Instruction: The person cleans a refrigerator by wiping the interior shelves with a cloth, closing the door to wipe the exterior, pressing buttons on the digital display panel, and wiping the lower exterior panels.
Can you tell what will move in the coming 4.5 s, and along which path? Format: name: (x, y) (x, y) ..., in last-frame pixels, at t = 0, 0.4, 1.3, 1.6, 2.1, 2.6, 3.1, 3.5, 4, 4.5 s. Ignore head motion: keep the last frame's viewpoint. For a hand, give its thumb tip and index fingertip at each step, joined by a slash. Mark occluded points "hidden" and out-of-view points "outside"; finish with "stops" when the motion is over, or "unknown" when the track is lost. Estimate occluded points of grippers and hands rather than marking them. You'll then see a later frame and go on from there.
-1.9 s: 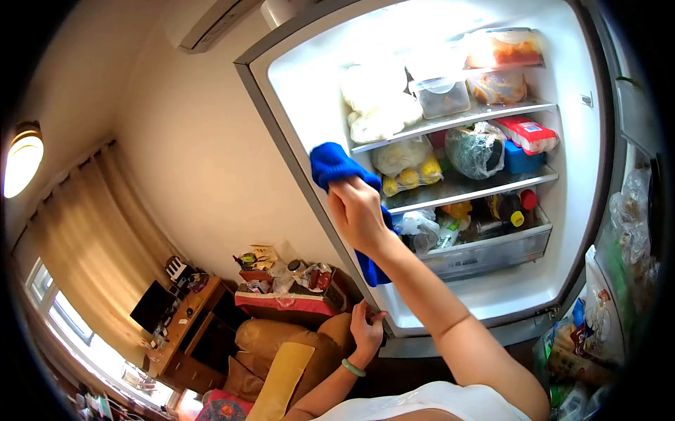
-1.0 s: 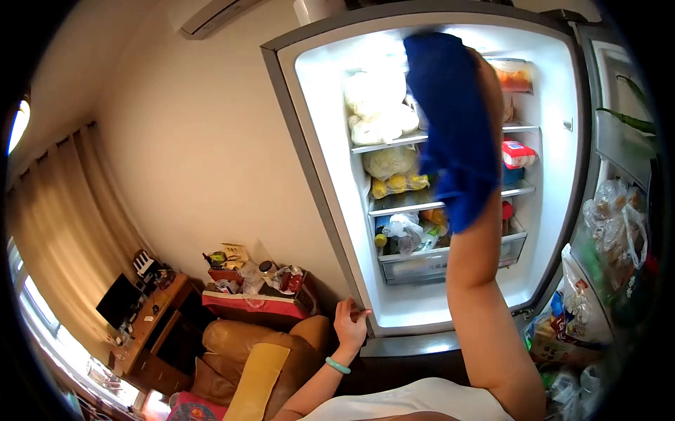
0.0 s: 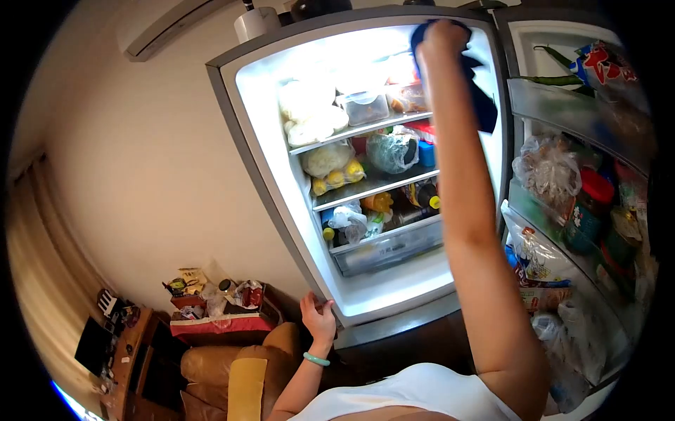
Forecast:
blue cleaning cloth: (472, 74) (280, 64) (432, 146) (387, 173) (381, 234) (353, 194) (460, 161) (433, 205) (382, 235) (398, 233)
right hand: (425, 18)/(427, 20) (263, 63)/(268, 65) (395, 127)/(394, 118) (352, 174)/(350, 172) (372, 191)/(373, 193) (338, 210)/(336, 209) (453, 169)/(450, 161) (424, 217)/(424, 205) (383, 248)/(379, 244) (394, 244)/(391, 240)

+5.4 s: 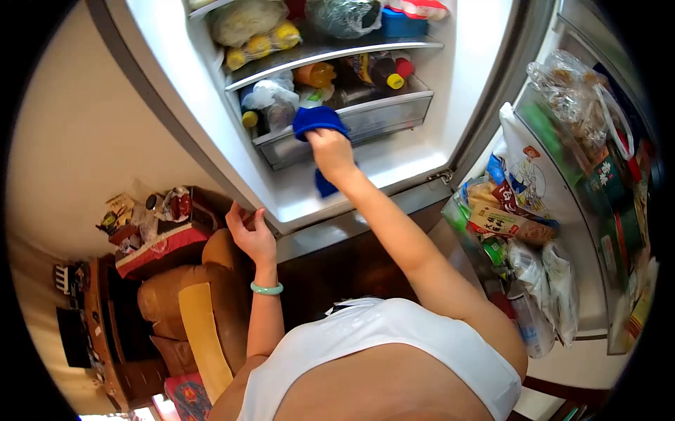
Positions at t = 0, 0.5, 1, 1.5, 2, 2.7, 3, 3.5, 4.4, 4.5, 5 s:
blue cleaning cloth: (320, 121) (385, 124) (381, 124) (404, 124) (425, 119) (381, 158) (378, 157) (294, 214) (346, 189) (378, 171) (377, 196)
right hand: (319, 137)/(314, 132) (344, 121)/(339, 117) (336, 122)/(331, 117) (368, 111)/(366, 107) (393, 103)/(391, 100) (407, 144)/(410, 139) (399, 136)/(409, 138) (288, 196)/(303, 186) (345, 172)/(355, 170) (379, 159)/(390, 161) (386, 185)/(397, 185)

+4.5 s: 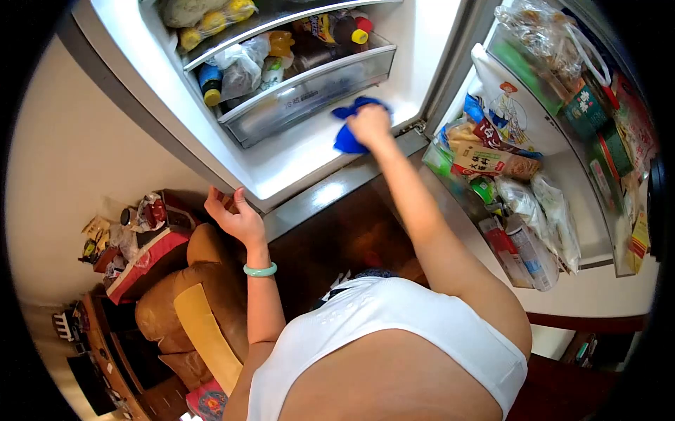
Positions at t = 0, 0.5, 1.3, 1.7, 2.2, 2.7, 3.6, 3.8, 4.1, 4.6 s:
blue cleaning cloth: (350, 131) (354, 156) (408, 148) (389, 208) (406, 263) (441, 169) (476, 230) (468, 227) (525, 57) (611, 210)
gray refrigerator door with shelves: (580, 111) (580, 111) (580, 111) (580, 111) (580, 111) (591, 171) (602, 168) (602, 165) (596, 154) (589, 160)
left hand: (237, 189)/(215, 184) (240, 188)/(215, 181) (238, 190)/(213, 180) (269, 213)/(247, 202) (410, 250)/(414, 229) (451, 186)/(436, 158) (475, 246)/(480, 221) (463, 229)/(464, 196) (526, 85)/(508, 28) (588, 224)/(625, 189)
right hand: (349, 119)/(361, 119) (361, 143)/(372, 141) (402, 152)/(408, 149) (402, 194)/(405, 194) (424, 271)/(418, 257) (585, 273)/(590, 261) (576, 274)/(591, 273) (585, 280)/(595, 272) (597, 266)/(602, 252) (596, 277)/(600, 262)

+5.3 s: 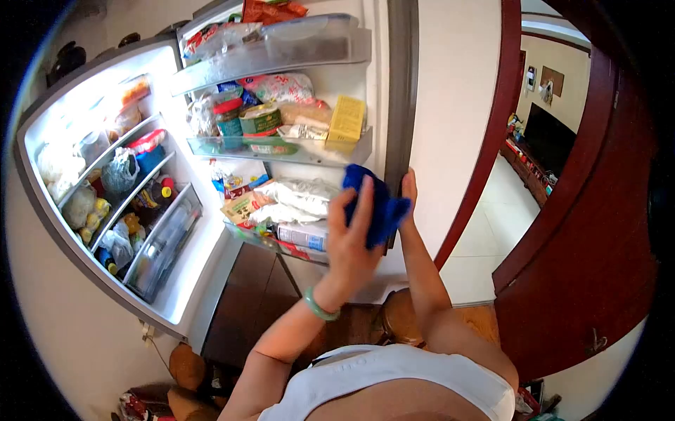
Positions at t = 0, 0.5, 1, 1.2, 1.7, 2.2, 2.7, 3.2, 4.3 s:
blue cleaning cloth: (378, 205) (359, 88) (347, 97) (340, 149) (399, 31) (267, 8) outside outside outside
gray refrigerator door with shelves: (295, 142) (284, 141) (272, 137) (276, 141) (269, 127) (295, 126) stops
left hand: (370, 224)/(365, 177) (381, 111)/(376, 81) (381, 118)/(379, 93) (383, 148)/(375, 137) (415, 81)/(429, 43) outside outside outside outside
right hand: (409, 175)/(399, 165) (406, 185)/(400, 177) (402, 191)/(400, 183) (402, 192)/(400, 183) (398, 202)/(397, 193) (401, 204)/(396, 196) stops

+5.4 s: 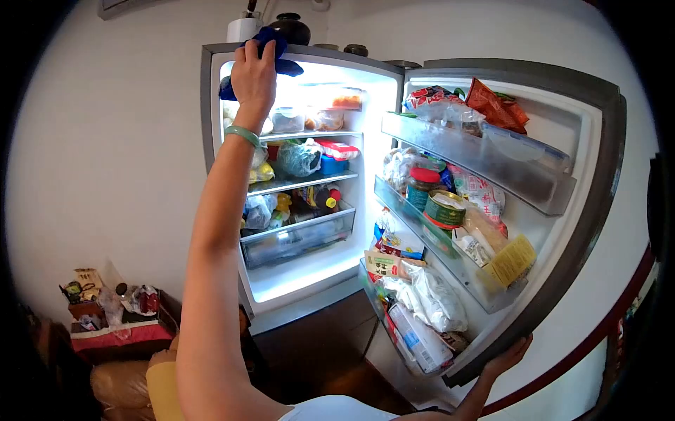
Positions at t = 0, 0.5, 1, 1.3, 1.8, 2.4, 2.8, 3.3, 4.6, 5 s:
blue cleaning cloth: (270, 51) (365, 73) (323, 185) (325, 298) (328, 301) (259, 334) (271, 327) (302, 376) (329, 352) (284, 324)
gray refrigerator door with shelves: (480, 216) (482, 219) (485, 238) (485, 250) (475, 257) (469, 246) (473, 299) (417, 312) (377, 291) (325, 250)
left hand: (268, 57)/(273, 42) (366, 76)/(369, 70) (323, 173)/(325, 165) (321, 300)/(327, 287) (326, 301)/(330, 296) (253, 339)/(261, 328) (259, 336)/(271, 320) (307, 376)/(302, 362) (333, 353)/(325, 348) (284, 320)/(276, 312)
right hand: (525, 338)/(529, 331) (525, 345)/(530, 335) (522, 346)/(535, 334) (527, 347)/(534, 334) (523, 344)/(532, 330) (523, 360)/(530, 343) (499, 353)/(515, 342) (439, 355)/(479, 321) (350, 368)/(389, 327) (292, 325)/(318, 286)

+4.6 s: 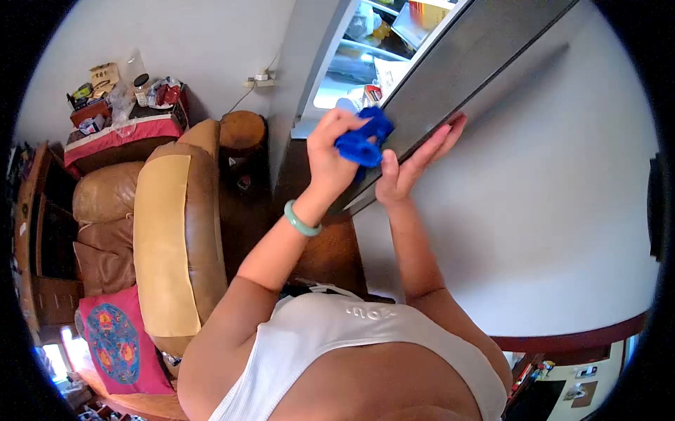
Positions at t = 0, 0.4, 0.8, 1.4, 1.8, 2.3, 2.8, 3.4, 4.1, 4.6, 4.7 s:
blue cleaning cloth: (364, 137) (325, 97) (255, 117) (299, 80) (317, 45) (337, 6) (295, 75) (287, 73) (299, 56) (276, 129) (270, 136)
gray refrigerator door with shelves: (464, 74) (428, 27) (377, 9) (346, 9) (348, 8) (349, 1) outside outside (334, 43) stops
left hand: (366, 140)/(363, 129) (327, 93)/(322, 82) (258, 107)/(253, 104) (301, 79)/(300, 64) (315, 48)/(314, 35) (328, 10)/(328, 0) (295, 75)/(298, 64) (295, 66)/(297, 63) (300, 56)/(301, 53) (279, 127)/(280, 124) (274, 133)/(275, 128)
right hand: (387, 153)/(449, 123) (342, 91)/(392, 61) (315, 50)/(356, 24) (310, 40)/(356, 18) (316, 42)/(359, 19) (310, 40)/(353, 16) (312, 39)/(352, 16) (312, 44)/(340, 18) (304, 45)/(334, 17) (309, 47)/(336, 21) (304, 50)/(331, 22)

